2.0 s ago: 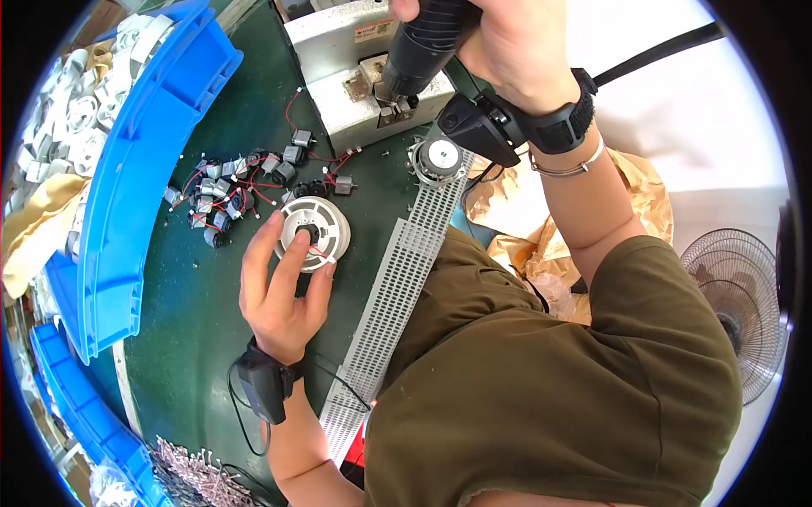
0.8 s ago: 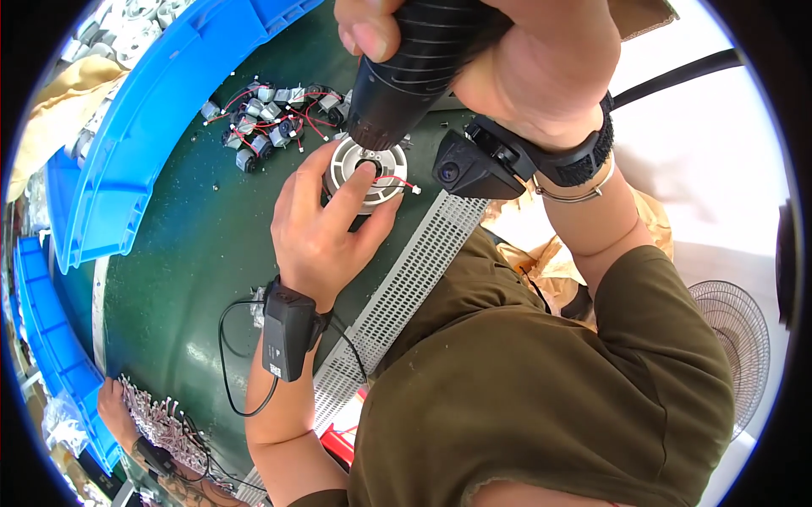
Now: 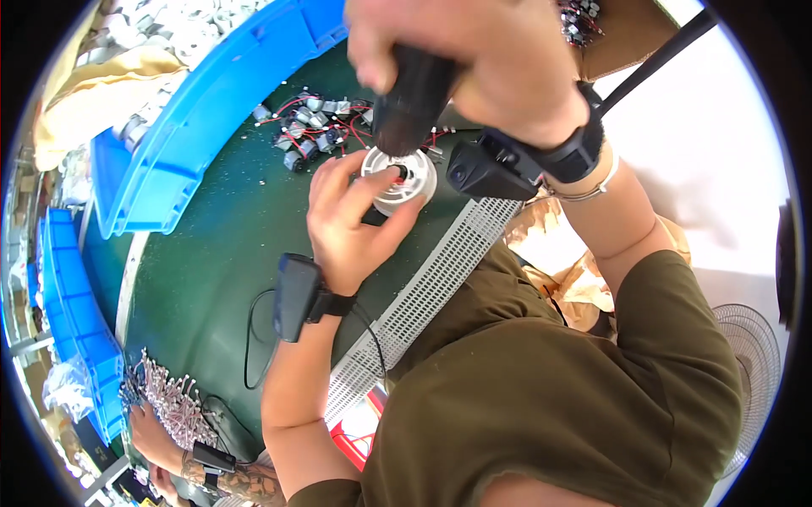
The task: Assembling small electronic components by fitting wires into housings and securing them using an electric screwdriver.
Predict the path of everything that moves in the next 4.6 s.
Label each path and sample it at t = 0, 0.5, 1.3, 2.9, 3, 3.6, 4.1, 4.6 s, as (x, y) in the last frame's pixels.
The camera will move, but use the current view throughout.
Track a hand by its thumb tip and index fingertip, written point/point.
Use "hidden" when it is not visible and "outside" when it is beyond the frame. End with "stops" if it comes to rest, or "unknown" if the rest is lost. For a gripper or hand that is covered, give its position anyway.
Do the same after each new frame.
black electric screwdriver: (416, 82) (427, 29) outside stops
white round housing with wired motor: (396, 175) (162, 273) (163, 290) (163, 290) (163, 290) hidden hidden hidden
white round plastic housing: hidden hidden hidden (371, 144) (371, 158) (371, 183) (405, 173) (409, 174)
small motor with red wire: hidden hidden (317, 157) (429, 251) (429, 251) (460, 242) (452, 136) (423, 150)
left hand: (407, 203)/(392, 174) (215, 186)/(177, 178) (327, 173)/(284, 163) (404, 156)/(385, 115) (404, 165)/(383, 123) (407, 194)/(374, 144) (423, 206)/(387, 130) (428, 205)/(396, 131)
right hand: outside outside (317, 188)/(296, 149) (461, 160)/(450, 169) (470, 189)/(462, 197) (468, 262)/(440, 232) (461, 151)/(443, 118) (421, 167)/(412, 136)

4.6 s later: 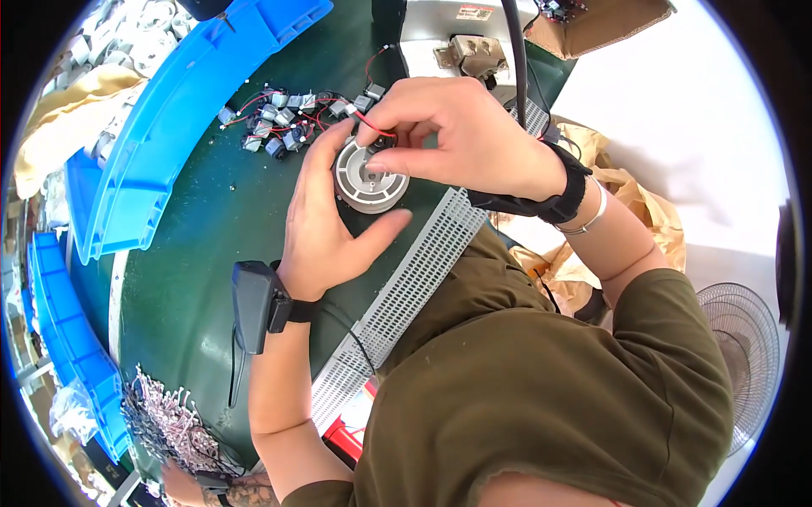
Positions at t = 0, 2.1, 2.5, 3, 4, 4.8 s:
black electric screwdriver: (206, 8) (519, 33) (548, 48) (407, 78) (418, 79) (414, 80)
small motor with red wire: (379, 148) (360, 183) (360, 182) (373, 174) stops
left hand: (395, 203)/(352, 130) (366, 213)/(369, 184) (369, 213)/(363, 182) (388, 203)/(372, 175) (393, 205)/(377, 174) (394, 203)/(379, 174)
right hand: (381, 166)/(368, 133) outside (519, 6)/outside (327, 1)/outside (312, 3)/outside (311, 37)/outside

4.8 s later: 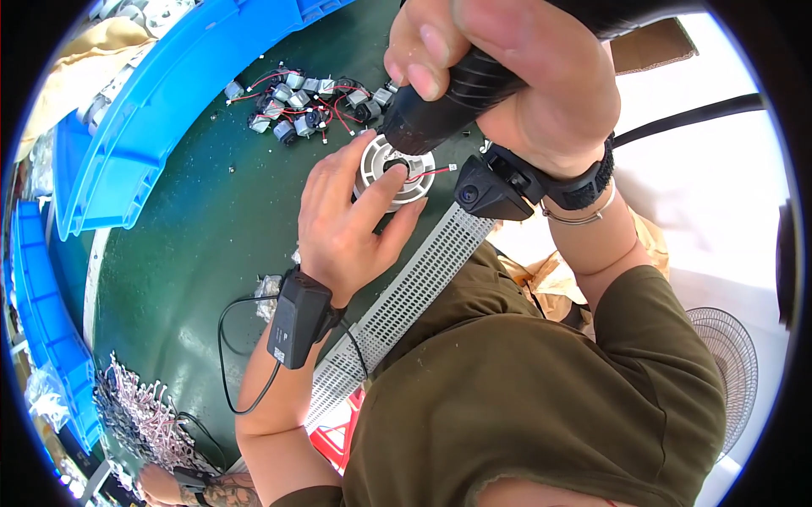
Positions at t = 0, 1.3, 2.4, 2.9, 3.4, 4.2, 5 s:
black electric screwdriver: (469, 82) outside hidden hidden hidden hidden outside
white round plastic housing: (396, 170) (146, 264) hidden hidden hidden hidden hidden
white round plastic housing: hidden hidden hidden hidden (316, 165) (377, 174) (380, 174)
small motor with red wire: hidden hidden (332, 177) (374, 141) (440, 83) (387, 171) (379, 172)
left hand: (408, 204)/(399, 172) (152, 272)/(128, 258) (312, 190)/(285, 116) (159, 10)/outside (347, 214)/(278, 141) (408, 195)/(375, 127) (387, 204)/(389, 169)
right hand: (421, 7)/outside outside (340, 212)/(288, 170) (376, 185)/(364, 125) (450, 121)/(438, 67) (401, 178)/(397, 155) unknown

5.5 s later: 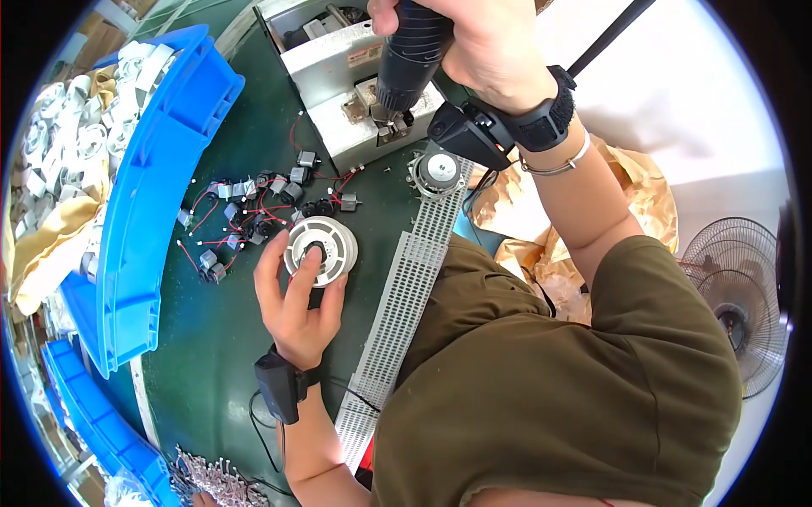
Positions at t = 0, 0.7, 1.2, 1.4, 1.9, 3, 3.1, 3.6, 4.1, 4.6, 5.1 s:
black electric screwdriver: (412, 51) (410, 64) (410, 68) (424, 87) (286, 208) (293, 136) (273, 158) (278, 111) (137, 95) stops
white round plastic housing: (318, 250) (317, 250) (317, 250) (317, 249) (315, 252) (314, 254) (302, 258) (172, 405) stops
small motor with red wire: hidden hidden hidden hidden hidden hidden hidden hidden (185, 247) (181, 277) (218, 219)
left hand: (334, 275)/(316, 249) (334, 274)/(316, 249) (335, 273)/(316, 248) (335, 269)/(318, 246) (337, 265)/(320, 245) (341, 267)/(320, 247) (320, 271)/(296, 253) (189, 290)/(171, 286) (181, 261)/(180, 259) (156, 278)/(161, 280) (180, 293)/(191, 268)
right hand: outside outside outside outside (147, 193)/(169, 150) (194, 247)/(149, 127) (172, 221)/(90, 102) (145, 138)/(166, 82) (223, 295)/(179, 270) (202, 266)/(180, 244) (225, 243)/(205, 219)

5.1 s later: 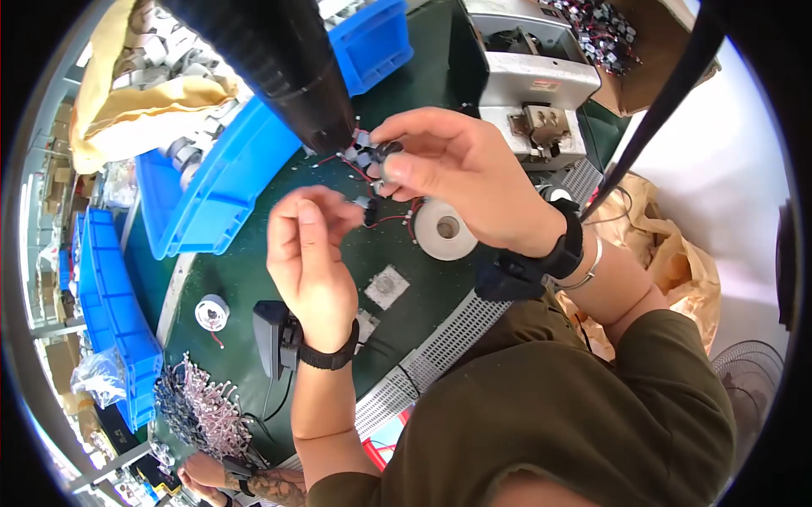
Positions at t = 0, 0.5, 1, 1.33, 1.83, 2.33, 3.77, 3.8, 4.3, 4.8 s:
black electric screwdriver: (279, 63) (279, 63) (279, 63) (279, 63) (279, 63) (279, 63) (587, 115) (587, 115) (585, 115) (606, 144)
white round plastic housing: hidden hidden hidden (329, 192) (488, 234) (466, 237) (492, 216) (493, 216) (489, 215) (482, 225)
small motor with red wire: (390, 157) (434, 206) (441, 189) (496, 171) (484, 195) (455, 217) (435, 227) (436, 228) (436, 227) (445, 221)
left hand: (312, 204)/(331, 188) (343, 220)/(363, 230) (263, 74)/(249, 71) (289, 221)/(247, 179) (454, 222)/(433, 197) (465, 246)/(426, 177) (436, 253)/(439, 225) (435, 253)/(439, 224) (440, 253)/(439, 224) (444, 249)/(441, 224)
right hand: (390, 180)/(373, 151) (429, 229)/(416, 195) (446, 210)/(439, 170) (499, 193)/(501, 151) (490, 210)/(487, 172) (463, 222)/(448, 209) (599, 68)/(604, 9) (600, 69)/(606, 12) (597, 69)/(601, 17) (633, 102)/(587, 0)

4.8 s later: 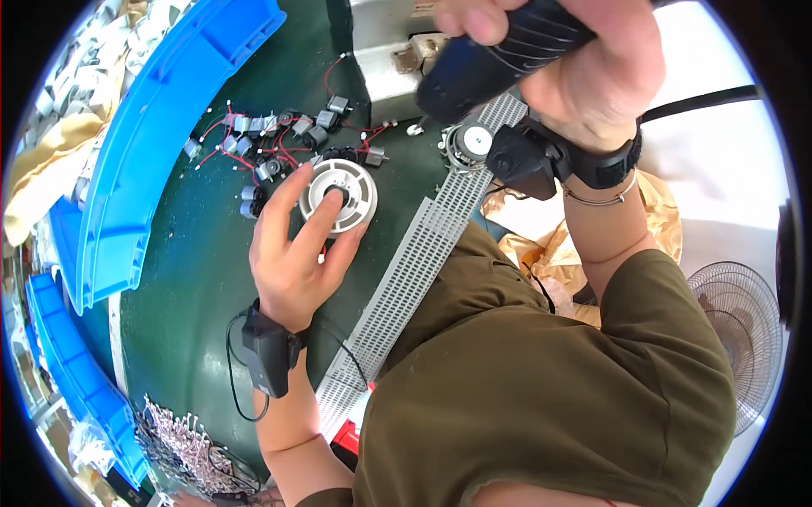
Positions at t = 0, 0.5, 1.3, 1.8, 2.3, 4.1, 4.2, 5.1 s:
black electric screwdriver: (507, 53) (369, 92) (363, 74) outside (313, 33) (126, 26) stops
white round plastic housing: (337, 195) (335, 196) (337, 194) (148, 288) (151, 360) stops
white round plastic housing: hidden hidden hidden hidden hidden (336, 209) (335, 206) (319, 209)
small motor with red wire: hidden hidden hidden (180, 283) (187, 253) (339, 184) (341, 185) hidden
left hand: (345, 226)/(330, 200) (357, 224)/(336, 196) (362, 227)/(339, 196) (173, 284)/(139, 280) (252, 213)/(233, 198) (360, 214)/(327, 159) (359, 215)/(324, 159) (349, 217)/(299, 175)

